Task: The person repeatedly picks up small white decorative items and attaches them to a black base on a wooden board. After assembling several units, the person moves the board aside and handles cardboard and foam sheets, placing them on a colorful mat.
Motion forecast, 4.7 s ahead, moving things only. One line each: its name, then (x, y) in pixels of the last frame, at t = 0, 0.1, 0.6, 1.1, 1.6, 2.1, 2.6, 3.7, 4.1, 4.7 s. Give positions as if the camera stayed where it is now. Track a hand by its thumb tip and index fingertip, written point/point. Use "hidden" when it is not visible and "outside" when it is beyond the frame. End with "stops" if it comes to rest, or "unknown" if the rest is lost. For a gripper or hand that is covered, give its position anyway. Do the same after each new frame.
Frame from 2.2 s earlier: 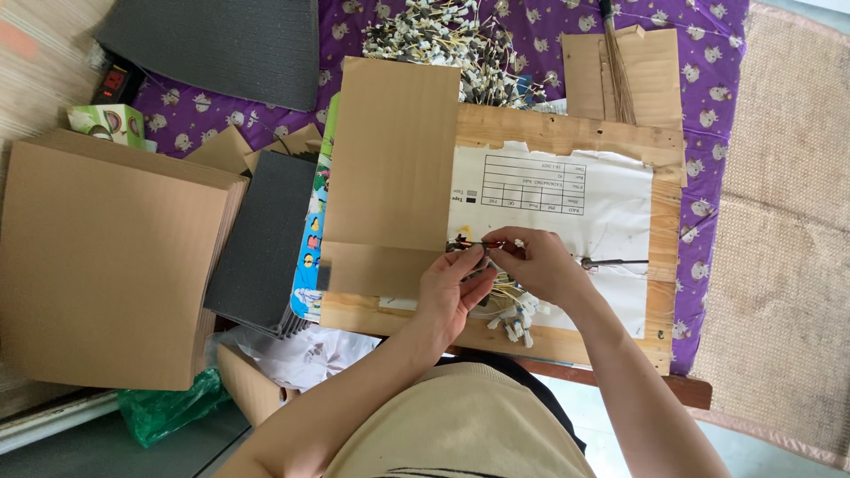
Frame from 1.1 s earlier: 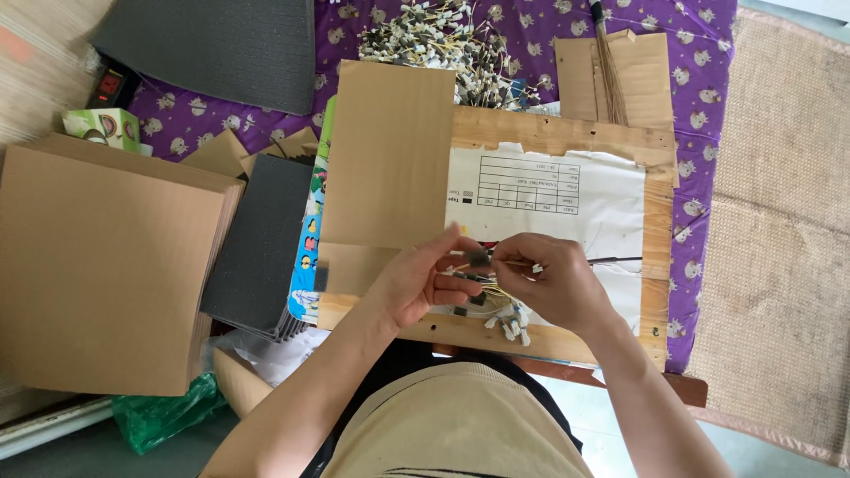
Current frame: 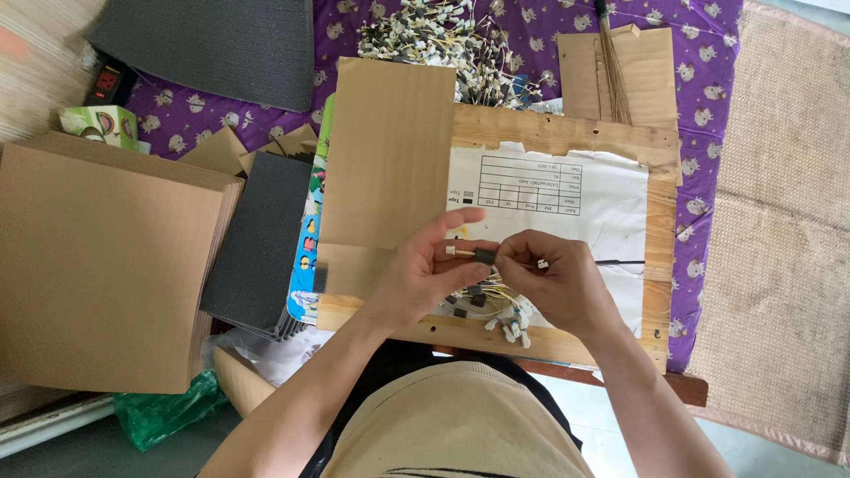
short wire with white connectors: (494, 258) (494, 261) (508, 275) hidden hidden hidden hidden hidden hidden hidden
small black foam strip: (320, 280) (320, 280) (320, 280) (320, 280) (319, 283) (319, 285) (324, 291) (470, 257) stops
left hand: (487, 279)/(482, 215) (490, 276)/(491, 219) (487, 280)/(497, 271) (461, 244)/(464, 244) (375, 256)/(377, 243) (322, 294)/(320, 284) (321, 325)/(306, 308) (472, 259)/(463, 262) stops
right hand: (499, 264)/(498, 266) (499, 267)/(497, 269) (589, 217)/(576, 201) (478, 258)/(463, 233) (480, 253)/(483, 248) (482, 255)/(484, 249) (485, 253)/(485, 247) stops

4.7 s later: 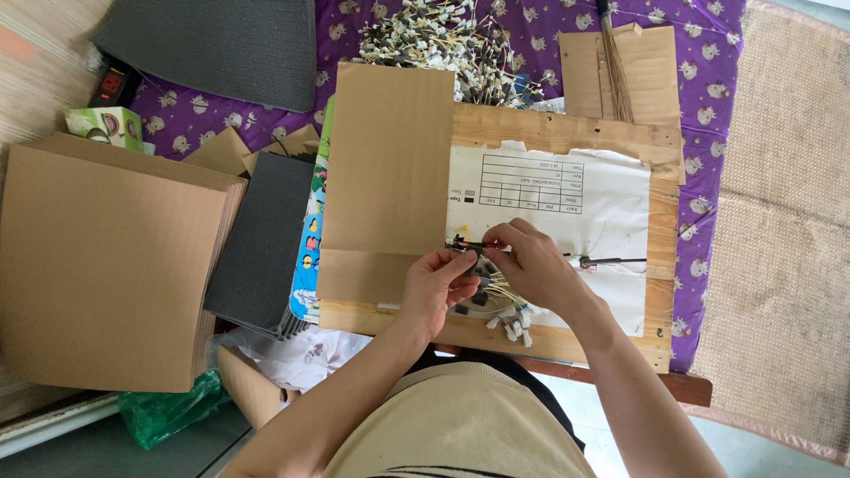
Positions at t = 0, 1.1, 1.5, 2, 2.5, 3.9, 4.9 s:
small bundle of wires with white connectors: (497, 297) (497, 297) (497, 297) (497, 297) (499, 295) (509, 293) (316, 217)
short wire with white connectors: (481, 246) (487, 254) (484, 256) (492, 264) (497, 284) hidden hidden
left hand: (475, 253)/(464, 261) (482, 268)/(487, 240) (473, 254)/(472, 231) (474, 283)/(474, 224) (483, 296)/(490, 290) (477, 318)/(492, 277) (340, 231)/(328, 237)
right hand: (491, 250)/(486, 243) (496, 257)/(492, 257) (491, 260)/(488, 257) (495, 264)/(491, 267) (522, 298)/(510, 296) (479, 337)/(484, 335) (564, 255)/(566, 244)

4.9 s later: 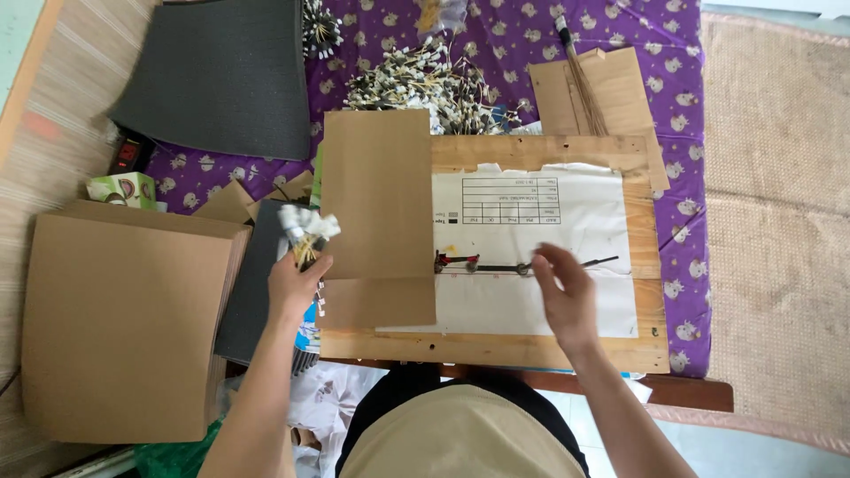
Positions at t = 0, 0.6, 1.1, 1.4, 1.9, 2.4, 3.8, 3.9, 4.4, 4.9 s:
wooden jig board with paper template: (491, 252) (495, 250) (663, 302) (793, 383) (810, 384) (749, 370) (693, 309) (690, 309) (678, 306) (682, 301)
narrow brown backing paper: (379, 219) (372, 217) (416, 212) (438, 216) (457, 207) (464, 208) (457, 217) (460, 220) (478, 218) (523, 224)
small bundle of wires with white connectors: (305, 246) (317, 242) (358, 221) (369, 202) (394, 190) (399, 182) (377, 184) (380, 183) (404, 182) (466, 183)
left hand: (331, 258)/(321, 264) (334, 257)/(325, 267) (380, 239)/(370, 239) (391, 219)/(377, 224) (418, 209)/(399, 220) (424, 204)/(406, 212) (410, 215)/(389, 216) (414, 215)/(394, 214) (436, 224)/(421, 223) (492, 227)/(480, 223)
right hand: (535, 256)/(537, 246) (565, 210)/(560, 259) outside/(802, 318) outside outside outside (722, 293)/(712, 322) (711, 294)/(696, 319) (672, 296)/(659, 318) (665, 292)/(656, 310)

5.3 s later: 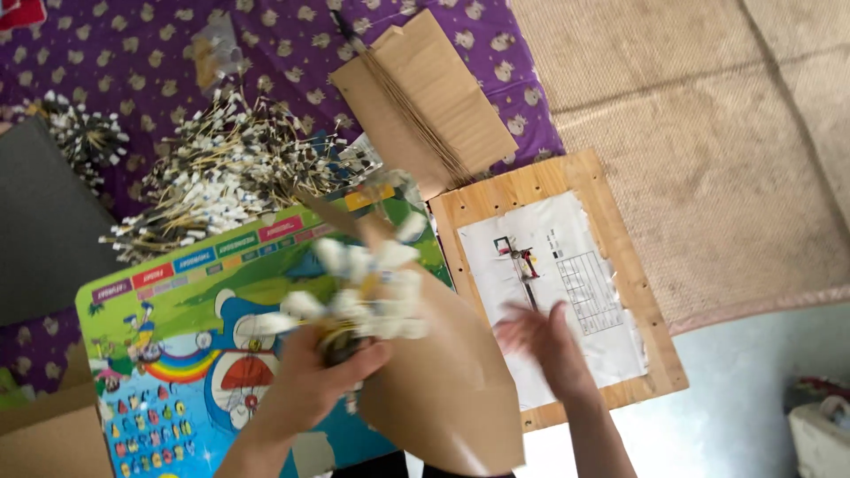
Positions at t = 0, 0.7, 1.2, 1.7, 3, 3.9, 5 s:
narrow brown backing paper: (432, 365) (595, 297) (578, 305) (575, 276) stops
small bundle of wires with white connectors: (348, 319) (314, 376) (285, 374) (275, 399) stops
large bundle of wires with white connectors: hidden hidden hidden hidden (160, 205) (143, 285) (236, 349)
left hand: (387, 352)/(386, 339) (300, 406)/(299, 384) (282, 405)/(263, 362) (252, 429)/(228, 405) (165, 249)/(173, 190) (122, 322)/(124, 287) outside/(165, 463)
right hand: (557, 301)/(509, 311) (648, 299)/(652, 287) (613, 319)/(623, 315) (605, 313)/(626, 315) (333, 303)/(330, 273) (323, 307)/(320, 278) (336, 300)/(340, 288)

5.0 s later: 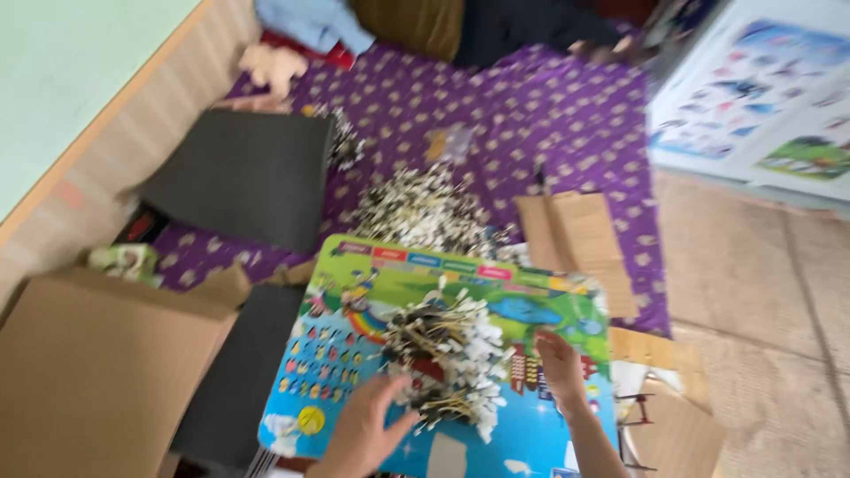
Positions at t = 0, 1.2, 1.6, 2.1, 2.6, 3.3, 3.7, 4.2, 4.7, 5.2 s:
large black foam sheet with brown backing: (100, 385) (100, 385) (100, 385) (100, 385) (95, 400) (34, 409) outside (41, 319) (85, 305) (173, 215)
left hand: (417, 414)/(416, 382) (203, 409)/(182, 401) (177, 437)/(156, 431) (199, 445)/(186, 464) (139, 451)/(160, 452) outside outside outside outside outside
right hand: (539, 340)/(535, 334) (465, 399)/(451, 382) (449, 395)/(445, 385) (443, 437)/(439, 432) unknown

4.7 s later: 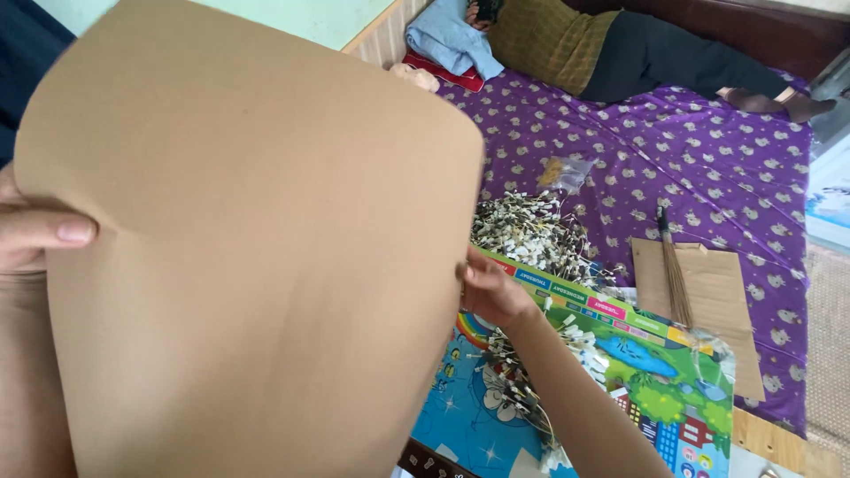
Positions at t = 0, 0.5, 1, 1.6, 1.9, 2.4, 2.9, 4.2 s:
large bundle of wires with white connectors: (538, 365) (538, 365) (538, 365) (538, 365) (538, 365) (538, 365) (538, 365) (588, 386)
large black foam sheet with brown backing: (259, 246) (334, 190) (339, 218) (344, 223) (342, 323) (429, 361) (315, 312) (411, 300)
left hand: (87, 227)/(103, 163) (151, 213)/(166, 181) (163, 218)/(172, 187) (176, 227)/(191, 213) (159, 272)/(170, 278) (356, 305)/(377, 237) (341, 268)/(369, 266) (402, 242)/(402, 248)
right hand: (461, 275)/(435, 247) (518, 245)/(514, 236) (520, 263)/(521, 240) (537, 255)/(527, 237) (539, 295)/(515, 281) (496, 312)/(486, 329) (540, 350)/(549, 298) (546, 437)/(534, 378)

